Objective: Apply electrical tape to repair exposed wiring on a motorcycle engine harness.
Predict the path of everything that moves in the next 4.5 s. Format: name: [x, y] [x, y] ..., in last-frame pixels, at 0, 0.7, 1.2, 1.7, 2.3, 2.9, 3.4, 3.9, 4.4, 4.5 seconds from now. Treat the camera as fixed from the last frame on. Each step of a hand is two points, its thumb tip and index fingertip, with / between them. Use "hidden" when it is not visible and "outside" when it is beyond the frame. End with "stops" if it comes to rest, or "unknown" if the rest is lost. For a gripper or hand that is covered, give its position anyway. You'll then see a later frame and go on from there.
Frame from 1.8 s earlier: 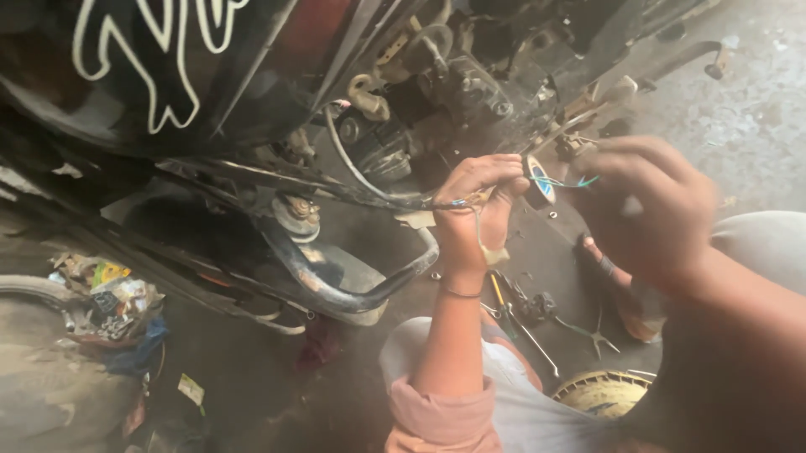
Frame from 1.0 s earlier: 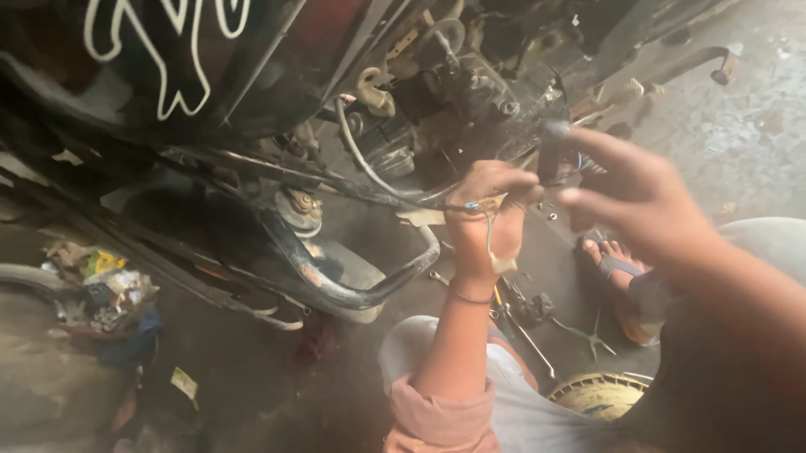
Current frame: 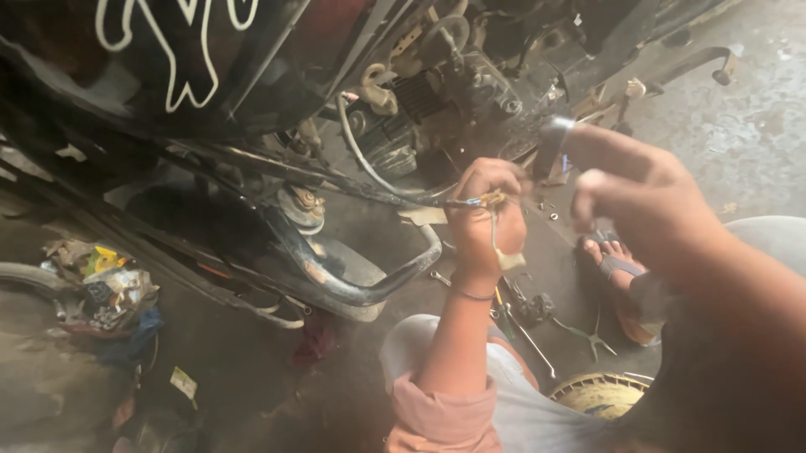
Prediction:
roll of black electrical tape: [550, 150] [534, 170] [543, 209] [540, 182] [533, 196] [549, 174] [537, 202] [519, 142] [537, 167] [543, 177]
wiring harness with connectors: [481, 201] [450, 200] [453, 207] [452, 212] [449, 217] [470, 221] [460, 210] [444, 210] [463, 201] [460, 202]
left hand: [513, 185]/[512, 187] [519, 167]/[509, 169] [511, 171]/[504, 171] [534, 182]/[525, 175] [507, 168]/[498, 169] [537, 182]/[526, 192] [511, 166]/[494, 177] [501, 168]/[488, 181] [542, 177]/[524, 149] [536, 165]/[524, 148]
right hand: [590, 181]/[569, 138] [592, 195]/[597, 174] [573, 195]/[565, 200] [563, 192]/[546, 182] [550, 225]/[564, 189] [564, 159]/[567, 144] [534, 230]/[532, 197] [531, 189]/[559, 162] [553, 190]/[575, 166] [555, 196]/[578, 171]

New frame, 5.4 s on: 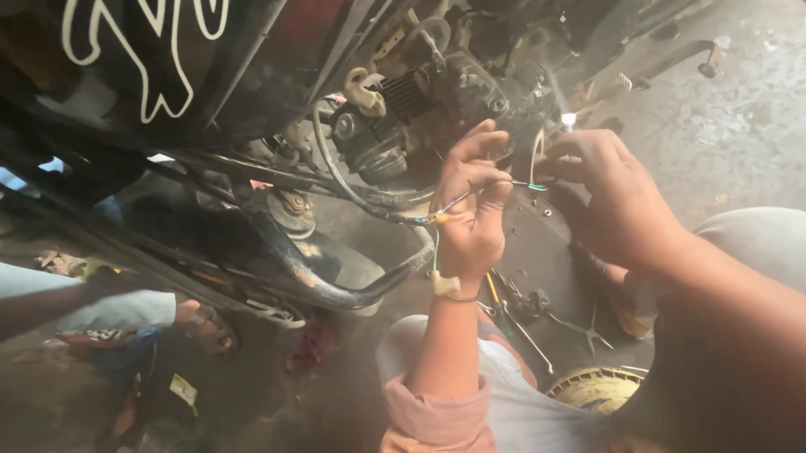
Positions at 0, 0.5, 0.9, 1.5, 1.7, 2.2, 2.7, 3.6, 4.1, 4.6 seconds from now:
roll of black electrical tape: [529, 156] [530, 185] [518, 196] [537, 166] [526, 147] [532, 178] [521, 186] [532, 187] [519, 156] [516, 144]
wiring harness with connectors: [436, 218] [439, 211] [442, 197] [459, 196] [466, 205] [442, 213] [440, 209] [460, 212] [433, 223] [422, 197]
left hand: [511, 176]/[506, 179] [528, 181]/[522, 169] [505, 166]/[497, 170] [504, 165]/[481, 151] [522, 180]/[496, 169] [525, 180]/[517, 160] [496, 159]/[495, 165] [524, 174]/[518, 177] [503, 167]/[480, 155] [511, 160]/[510, 138]
right hand: [546, 199]/[557, 148] [550, 192]/[543, 172] [557, 173]/[554, 172] [571, 156]/[568, 134] [551, 174]/[558, 111] [553, 186]/[547, 171] [531, 211]/[529, 185] [543, 171]/[533, 162] [527, 184]/[518, 137] [512, 183]/[499, 131]

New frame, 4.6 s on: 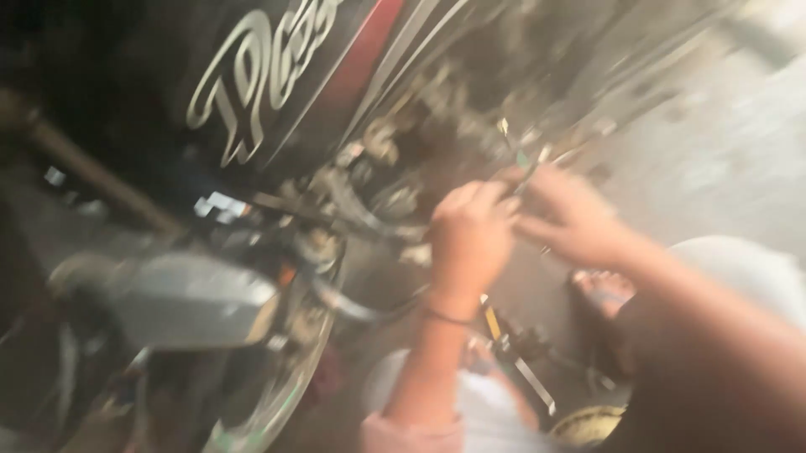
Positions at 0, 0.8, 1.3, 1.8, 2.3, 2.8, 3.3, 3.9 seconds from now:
roll of black electrical tape: [519, 189] [509, 203] [668, 180] [573, 210] [567, 218] [545, 215] [521, 212] [485, 194]
wiring harness with connectors: [435, 230] [437, 235] [452, 228] [476, 215] [472, 214] stops
left hand: [514, 202]/[514, 183] [501, 171]/[495, 172] [537, 170]/[517, 167] [551, 193]/[540, 175] [536, 207]/[548, 182] [534, 266]/[540, 255] [471, 224]/[475, 218] [477, 225]/[483, 220]
right hand: [515, 222]/[504, 177] [516, 228]/[504, 198] [655, 154]/[639, 144] [571, 203]/[553, 192] [565, 205]/[563, 203] [562, 215]/[547, 207] [517, 234]/[506, 201] [492, 196]/[492, 184]

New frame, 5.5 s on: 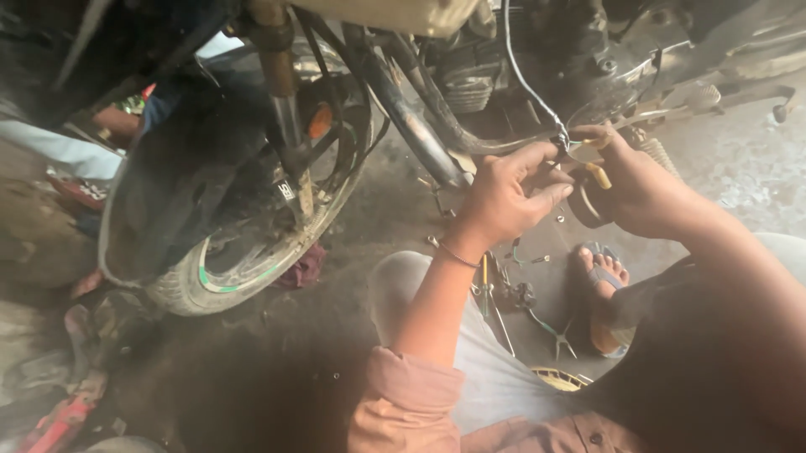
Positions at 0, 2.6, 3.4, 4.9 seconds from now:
roll of black electrical tape: [588, 201] hidden [580, 159] [579, 159]
wiring harness with connectors: [564, 142] [592, 140] [551, 138] [548, 134]
left hand: [567, 186]/[563, 152] [604, 175]/[596, 161] [572, 153]/[587, 132] [577, 137]/[582, 124]

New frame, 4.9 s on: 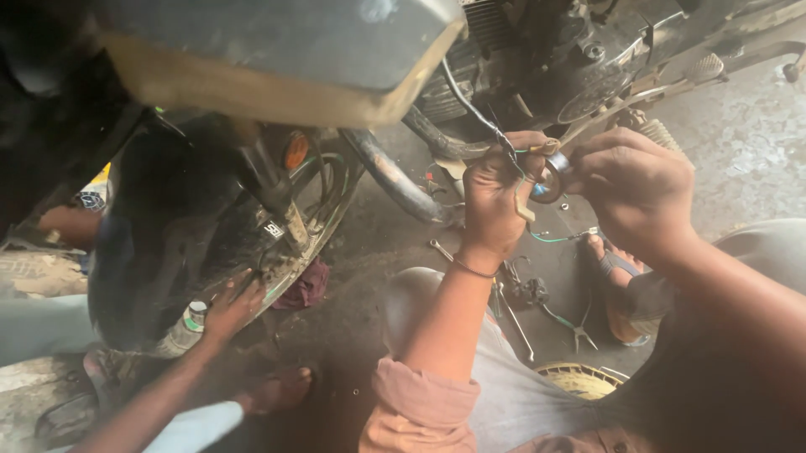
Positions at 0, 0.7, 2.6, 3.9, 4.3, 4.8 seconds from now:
roll of black electrical tape: [548, 177] [541, 178] hidden [531, 138] [551, 142] [567, 144]
wiring harness with connectors: [513, 154] [508, 155] [534, 131] [541, 118] [525, 130] [542, 129]
left hand: [542, 156]/[546, 140] [539, 158]/[540, 148] [562, 138]/[569, 129] [519, 169]/[503, 149] [520, 168]/[514, 167] [536, 173]/[530, 170]

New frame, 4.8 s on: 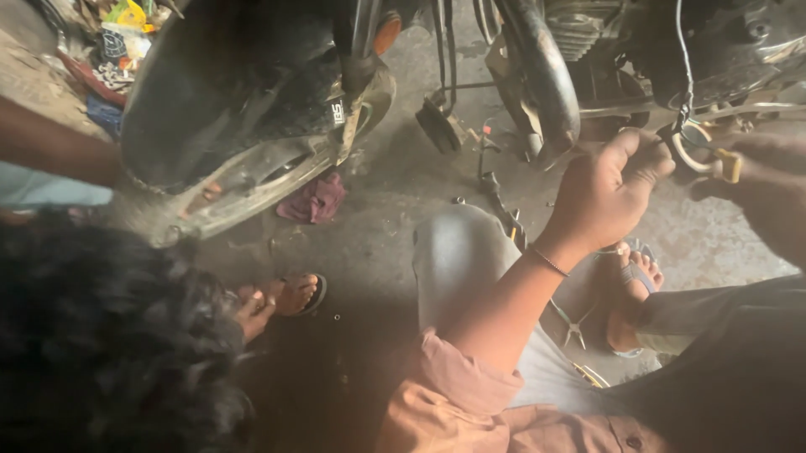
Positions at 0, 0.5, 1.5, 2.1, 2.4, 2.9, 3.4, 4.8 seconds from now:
roll of black electrical tape: [691, 147] [675, 150] [678, 141] [678, 150] [657, 118] [622, 116] [659, 146] [628, 144]
wiring harness with connectors: [683, 120] [659, 115] [676, 110] [676, 110] [665, 95] [654, 108] [649, 120] [672, 95]
left hand: [671, 163]/[656, 159] [623, 144]/[631, 133] [648, 141]/[648, 126] [633, 137]/[637, 130] [635, 153]/[640, 141] [627, 149]/[618, 151] [624, 148]/[618, 154] [619, 174]/[614, 160]
right hand: [701, 171]/[694, 165] [688, 160]/[707, 118] [689, 172]/[704, 145] [703, 186]/[694, 151] [661, 136]/[661, 101] [649, 108]/[683, 78] [660, 168]/[683, 138] [655, 150]/[636, 126]

